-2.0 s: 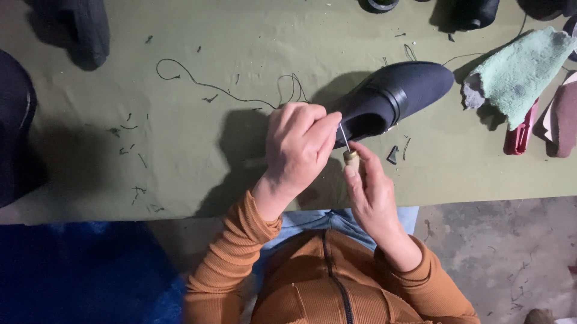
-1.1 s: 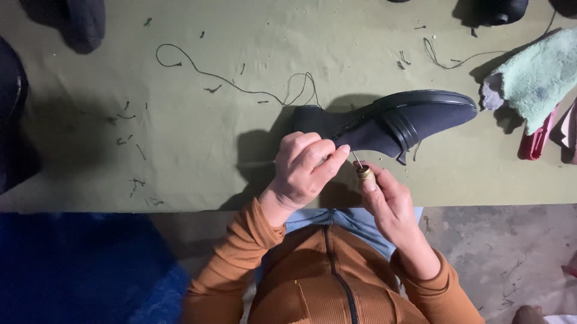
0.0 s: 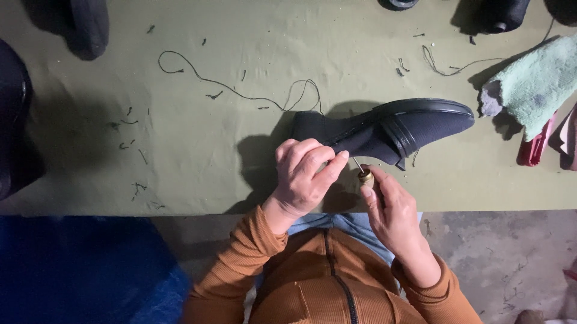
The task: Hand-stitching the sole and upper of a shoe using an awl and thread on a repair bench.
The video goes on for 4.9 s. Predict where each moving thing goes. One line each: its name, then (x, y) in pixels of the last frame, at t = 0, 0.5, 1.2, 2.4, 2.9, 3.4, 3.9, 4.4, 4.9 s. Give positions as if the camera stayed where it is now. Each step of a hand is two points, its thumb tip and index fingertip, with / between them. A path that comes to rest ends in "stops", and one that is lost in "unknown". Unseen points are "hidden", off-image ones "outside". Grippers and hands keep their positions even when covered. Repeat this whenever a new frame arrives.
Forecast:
black loafer with strap: (380, 133) (382, 130) (383, 132) (380, 136) (375, 137) (374, 137) (372, 150) (365, 145) (366, 145)
wooden-handled awl: (366, 177) (367, 175) (367, 170) (359, 173) (356, 173) (354, 170) (342, 177) (346, 179) (347, 178)
left hand: (340, 158)/(348, 156) (340, 147)/(349, 146) (344, 152)/(348, 151) (345, 154)/(348, 154) (341, 157)/(345, 156) (342, 156)/(344, 156) (336, 158)/(337, 157) (296, 131)/(305, 124) (315, 130)/(328, 128)
right hand: (364, 188)/(366, 168) (364, 186)/(368, 166) (364, 180)/(367, 161) (356, 182)/(361, 163) (354, 181)/(358, 163) (349, 180)/(354, 160) (346, 187)/(330, 173) (350, 190)/(335, 175) (350, 189)/(336, 175)

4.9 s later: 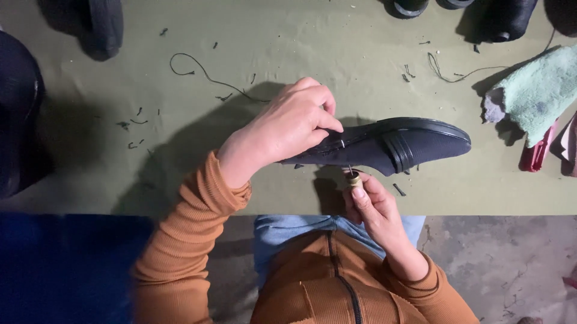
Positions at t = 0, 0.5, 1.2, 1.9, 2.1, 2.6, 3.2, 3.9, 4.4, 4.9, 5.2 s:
black loafer with strap: (372, 147) (371, 146) (370, 147) (373, 145) (389, 144) (372, 144) (371, 145) (369, 143) (379, 127) (375, 92) (378, 95)
wooden-handled awl: (353, 179) (354, 179) (353, 179) (353, 179) (353, 178) (355, 177) (353, 178) (352, 177) (361, 160) (346, 128) (340, 133)
black stitching thread: (252, 98) (248, 96) (209, 77) (254, 95) (270, 91) (263, 82) (264, 83) (261, 83) (259, 82) (224, 74) (223, 72)
left hand: (323, 132)/(335, 130) (323, 106)/(339, 107) (309, 98)/(323, 117) (328, 134)/(332, 154) (363, 137)/(366, 154) (322, 104)/(334, 120) (348, 116)/(357, 120) (320, 120)/(330, 132) (336, 104)/(342, 119) (324, 67)/(326, 85) (332, 69)/(342, 80)
right hand: (357, 190)/(343, 176) (357, 190)/(344, 178) (356, 191)/(343, 180) (355, 190)/(342, 177) (354, 189)/(342, 179) (357, 188)/(343, 180) (356, 189)/(343, 181) (355, 187)/(339, 173) (362, 166)/(355, 148) (346, 131)/(340, 120) (341, 139)/(335, 128)

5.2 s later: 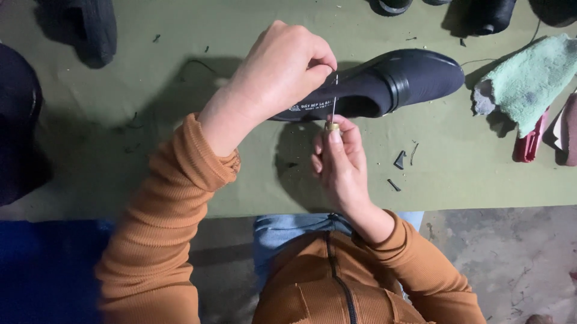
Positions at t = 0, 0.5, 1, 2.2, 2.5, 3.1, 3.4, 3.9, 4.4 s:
wooden-handled awl: (332, 128) (341, 130) (342, 130) (342, 129) (342, 131) (344, 127) (343, 127) (343, 130) (342, 132)
black stitching thread: (214, 70) (220, 77) (231, 77) (212, 72) (210, 70) (207, 67) (201, 64) (210, 69) (212, 72)
left hand: (320, 64)/(332, 75) (316, 72)/(324, 89) (309, 54)/(317, 76) (274, 88)/(287, 92) (286, 69)/(300, 80) (300, 63)/(320, 79) (295, 61)/(306, 76) (285, 64)/(304, 83) (281, 64)/(303, 65)
right hand: (333, 133)/(327, 123) (339, 135)/(338, 123) (341, 136)/(341, 123) (341, 136)/(339, 122) (340, 136)/(340, 123) (341, 134)/(340, 120) (340, 133)/(340, 120) (340, 137)/(340, 123) (339, 136)/(339, 124)

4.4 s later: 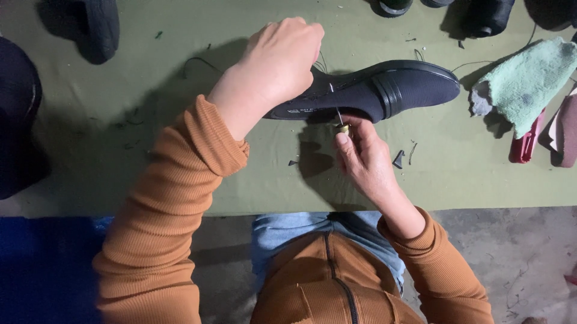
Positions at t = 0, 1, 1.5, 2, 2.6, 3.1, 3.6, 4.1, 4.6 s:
black stitching thread: (215, 68) (222, 71) (213, 65) (317, 67) (216, 64) (228, 70) (231, 71) (227, 71) (231, 72)
left hand: (284, 62)/(305, 63) (329, 72)/(337, 76) (306, 66)/(331, 84) (321, 49)/(334, 69) (337, 53)/(343, 79) (356, 66)/(379, 84) (294, 106)/(310, 124) (305, 99)/(316, 96) (319, 89)/(325, 94)

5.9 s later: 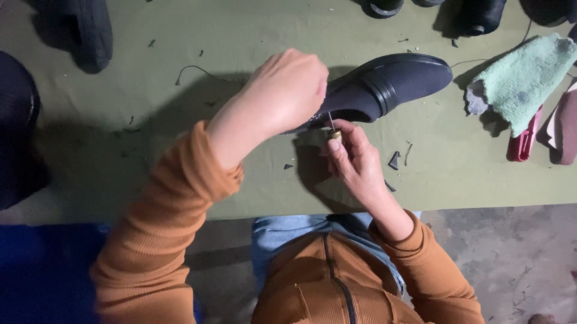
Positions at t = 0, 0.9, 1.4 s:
black stitching thread: (227, 80) (240, 81) (239, 81)
left hand: (302, 83)/(307, 107) (322, 99)/(317, 94) (314, 102)/(312, 101)
right hand: (332, 141)/(331, 125) (347, 131)/(329, 119) (351, 138)/(333, 128)

